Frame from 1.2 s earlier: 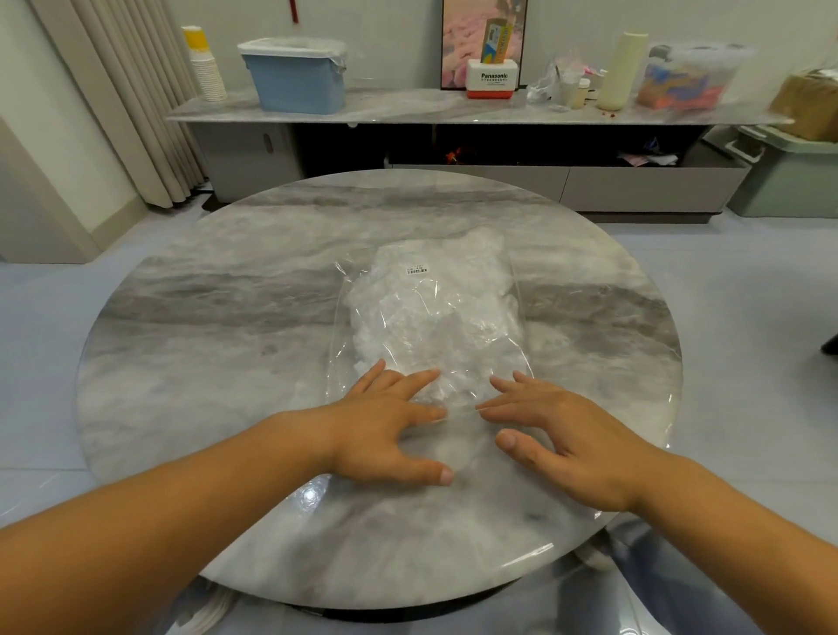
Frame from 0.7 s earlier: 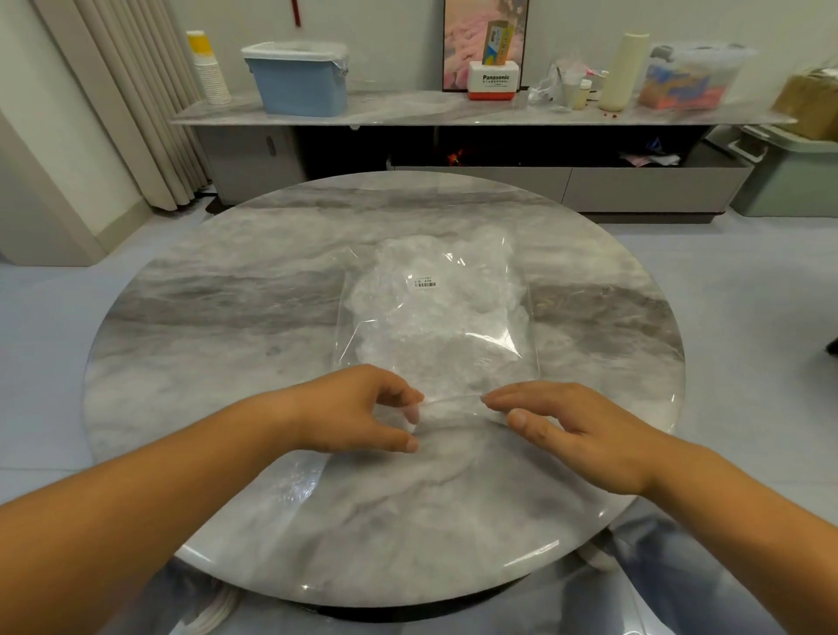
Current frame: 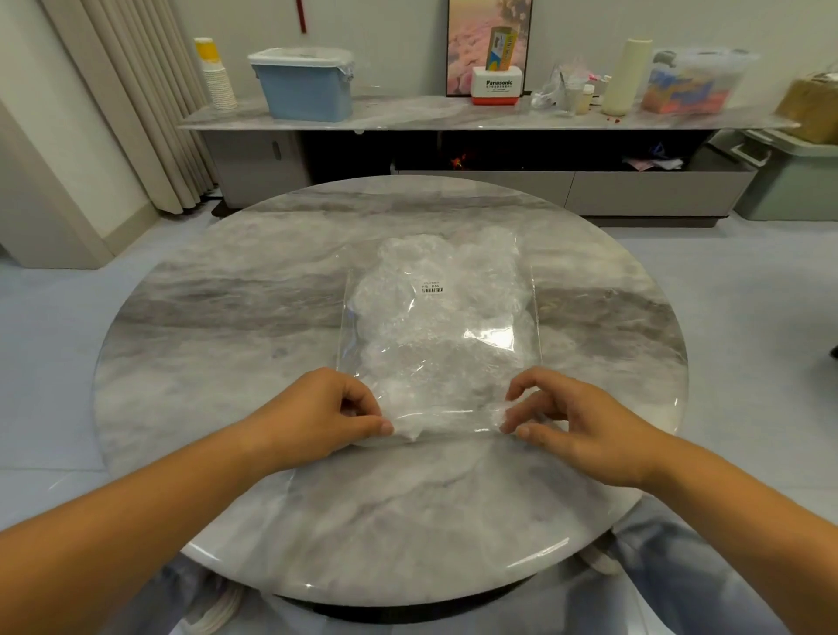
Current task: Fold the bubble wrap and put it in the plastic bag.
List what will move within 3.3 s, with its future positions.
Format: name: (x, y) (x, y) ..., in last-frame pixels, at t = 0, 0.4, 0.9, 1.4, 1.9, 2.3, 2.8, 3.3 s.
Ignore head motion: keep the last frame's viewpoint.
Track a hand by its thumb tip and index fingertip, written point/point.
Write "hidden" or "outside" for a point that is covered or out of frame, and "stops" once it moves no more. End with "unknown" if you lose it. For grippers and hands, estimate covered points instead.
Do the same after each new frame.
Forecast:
left hand: (394, 425)/(378, 431) (384, 431)/(369, 430) (381, 399)/(356, 406) (384, 388)/(344, 402) (380, 400)/(347, 373) (433, 483)/(433, 410) (417, 477)/(432, 415) (393, 464)/(386, 392)
right hand: (516, 429)/(506, 402) (521, 424)/(512, 428) (521, 400)/(516, 405) (514, 409)/(524, 419) (515, 414)/(551, 408) (514, 413)/(561, 405) (480, 476)/(469, 410) (523, 463)/(518, 395)

